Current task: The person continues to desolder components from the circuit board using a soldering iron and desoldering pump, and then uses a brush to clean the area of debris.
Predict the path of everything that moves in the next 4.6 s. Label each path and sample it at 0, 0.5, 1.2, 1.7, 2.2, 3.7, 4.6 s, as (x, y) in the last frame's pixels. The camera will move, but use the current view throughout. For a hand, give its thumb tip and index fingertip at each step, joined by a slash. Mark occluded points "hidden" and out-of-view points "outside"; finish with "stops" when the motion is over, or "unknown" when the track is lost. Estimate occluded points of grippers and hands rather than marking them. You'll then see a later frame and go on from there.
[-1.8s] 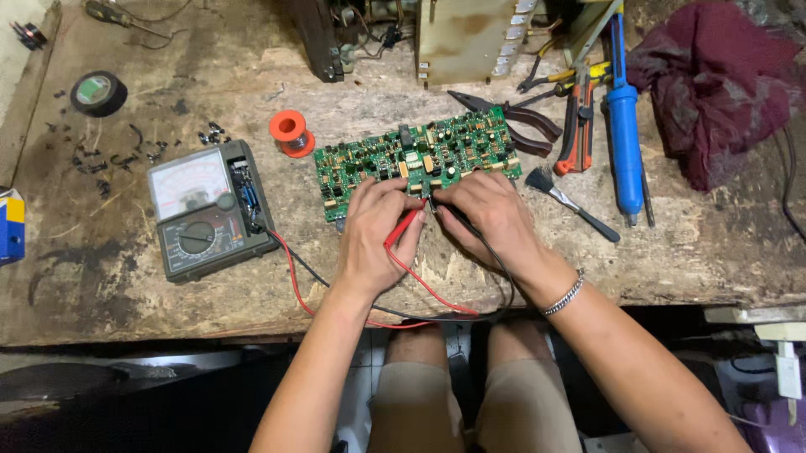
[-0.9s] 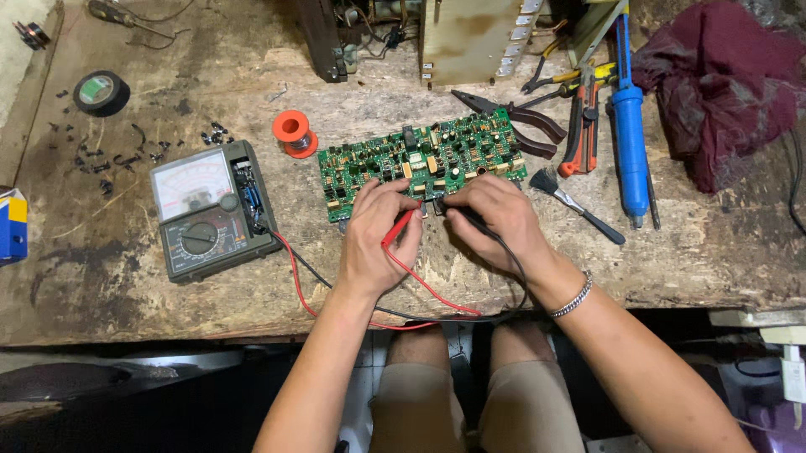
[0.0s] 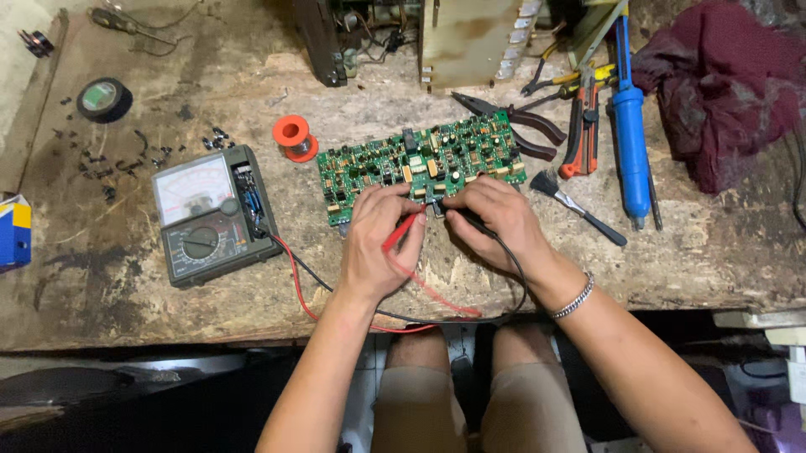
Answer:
green circuit board: (421, 165) (421, 165) (421, 165) (421, 165) (421, 165) (430, 171) (409, 44)
black multimeter probe: (472, 221) (476, 218) (480, 217) (480, 216) (479, 218) (467, 255) (467, 255)
orange and black utility knife: (583, 127) (583, 127) (583, 127) (583, 127) (583, 127) (573, 130) (524, 70)
left hand: (421, 217)/(420, 213) (426, 218)/(422, 211) (426, 215)/(424, 211) (421, 219)/(418, 213) (421, 218)/(420, 212) (457, 156)/(410, 128) (402, 39)/(390, 55)
right hand: (447, 212)/(448, 208) (452, 209)/(452, 203) (452, 211)/(449, 203) (451, 209)/(451, 204) (449, 210)/(450, 207) (571, 130)/(593, 99) (507, 83)/(498, 52)

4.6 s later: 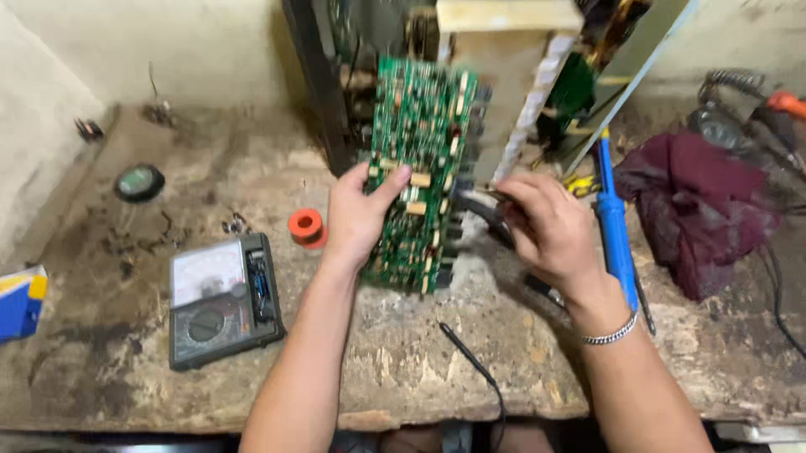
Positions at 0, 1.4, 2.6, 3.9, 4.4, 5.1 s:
orange and black utility knife: (516, 199) (546, 204) (547, 205) (545, 215) stops
left hand: (414, 169)/(403, 178) (408, 180)/(404, 186) (419, 177)/(411, 187) (414, 186)/(399, 178) (434, 191)/(377, 168) (441, 185)/(393, 157)
right hand: (502, 207)/(494, 184) (488, 191)/(483, 186) (488, 186)/(484, 182) (484, 199)/(483, 195) (484, 199)/(479, 192) (478, 202)/(476, 194)

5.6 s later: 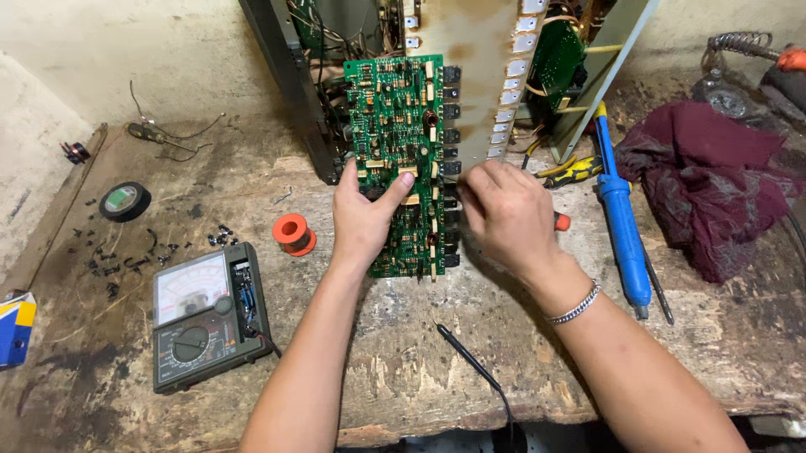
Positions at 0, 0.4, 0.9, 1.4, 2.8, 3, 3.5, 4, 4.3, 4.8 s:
orange and black utility knife: (521, 208) (515, 216) (508, 212) (507, 212) (530, 213) (538, 216) (541, 221) (559, 228) (571, 233) (571, 233)
left hand: (414, 174)/(373, 148) (410, 178)/(381, 152) (414, 175)/(380, 148) (414, 175)/(373, 149) (414, 174)/(377, 149) (413, 176)/(367, 153) (409, 172)/(385, 153) (377, 156)/(363, 162) (359, 154)/(366, 151) (326, 154)/(354, 156)
right hand: (460, 187)/(464, 185) (459, 193)/(461, 190) (458, 198)/(466, 191) (458, 200)/(468, 195) (466, 208)/(468, 196) (467, 213)/(468, 211) (474, 203)/(484, 202) (516, 178)/(521, 179) (470, 193)/(478, 159) (476, 210)/(486, 179)

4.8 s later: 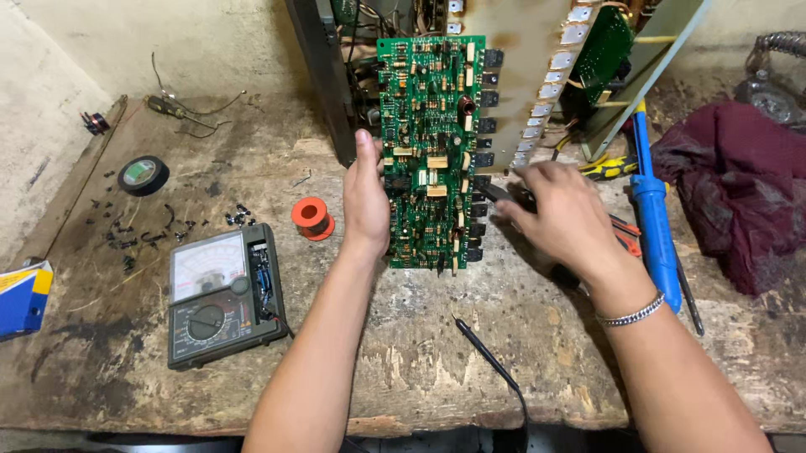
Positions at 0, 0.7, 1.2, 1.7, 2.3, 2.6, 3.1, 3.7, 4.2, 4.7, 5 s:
green circuit board: (432, 155) (431, 155) (432, 154) (448, 157) (439, 179) (464, 179) (460, 169) stops
dark-handled long-nose pliers: (519, 205) (536, 205) (535, 206) (550, 222) stops
left hand: (357, 136)/(381, 141) (412, 157)/(406, 145) (426, 162)/(399, 134) (429, 155)/(423, 135) (402, 171)/(419, 155) (402, 167)/(432, 151) (381, 161)/(412, 143) (392, 165)/(417, 142) (394, 166)/(422, 147) (398, 175)/(405, 160) (385, 180)/(389, 171)
right hand: (503, 205)/(514, 173) (528, 219)/(537, 197) (528, 219)/(537, 196) (539, 172)/(514, 153) (538, 183)/(520, 167) (628, 122)/(538, 131) (614, 137)/(564, 115) (612, 137)/(557, 120) (613, 135)/(550, 119) (620, 129)/(563, 108) (613, 124)/(552, 117)

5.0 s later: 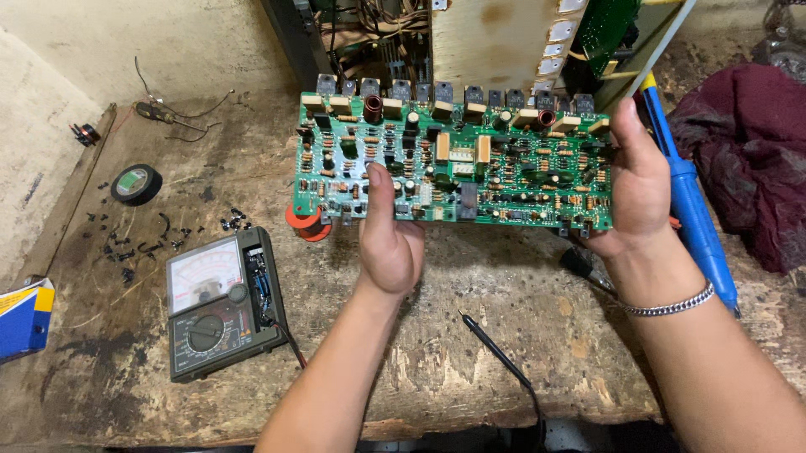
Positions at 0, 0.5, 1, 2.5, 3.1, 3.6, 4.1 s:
green circuit board: (456, 162) (433, 147) (515, 267) (439, 263) stops
black multimeter probe: (494, 346) (494, 346) (494, 346) outside outside outside (505, 225)
left hand: (374, 178)/(382, 166) (423, 182)/(397, 245) (498, 264)/(510, 240) (336, 449)/(305, 451) outside unknown
right hand: (621, 99)/(553, 96) (586, 120)/(563, 111) (639, 98)/(606, 89) outside outside outside (500, 233)/(480, 222)

